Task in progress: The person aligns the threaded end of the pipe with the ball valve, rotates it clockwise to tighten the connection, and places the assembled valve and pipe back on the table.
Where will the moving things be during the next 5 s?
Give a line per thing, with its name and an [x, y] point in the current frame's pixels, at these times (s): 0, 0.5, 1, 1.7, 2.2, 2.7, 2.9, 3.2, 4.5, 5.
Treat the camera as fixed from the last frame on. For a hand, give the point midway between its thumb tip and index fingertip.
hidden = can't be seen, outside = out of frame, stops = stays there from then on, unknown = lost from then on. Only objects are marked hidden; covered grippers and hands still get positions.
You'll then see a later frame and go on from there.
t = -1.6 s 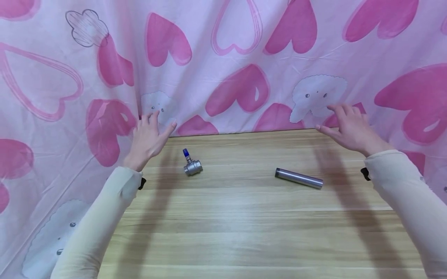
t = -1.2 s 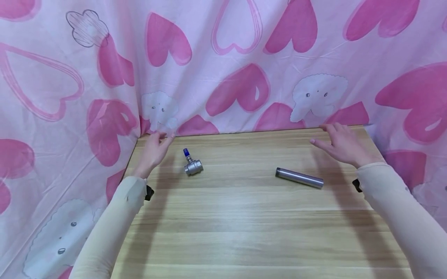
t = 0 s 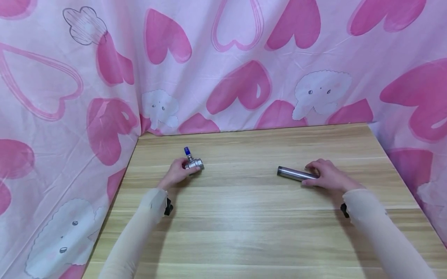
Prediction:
steel ball valve with blue handle: [193, 164] [193, 162] [193, 163] [194, 165] [195, 164] [193, 159] [195, 158] [200, 158] [216, 161] [217, 161]
threaded steel pipe: [300, 175] [300, 176] [299, 176] [299, 175] [301, 174] [302, 166] [298, 164] [287, 160] [260, 163] [259, 163]
left hand: [195, 166] [197, 166] [198, 167] [199, 167] [200, 165] [200, 159] [202, 158] [206, 157] [224, 162] [225, 163]
right hand: [306, 176] [309, 182] [309, 182] [308, 178] [310, 176] [310, 169] [307, 167] [297, 162] [273, 162] [272, 163]

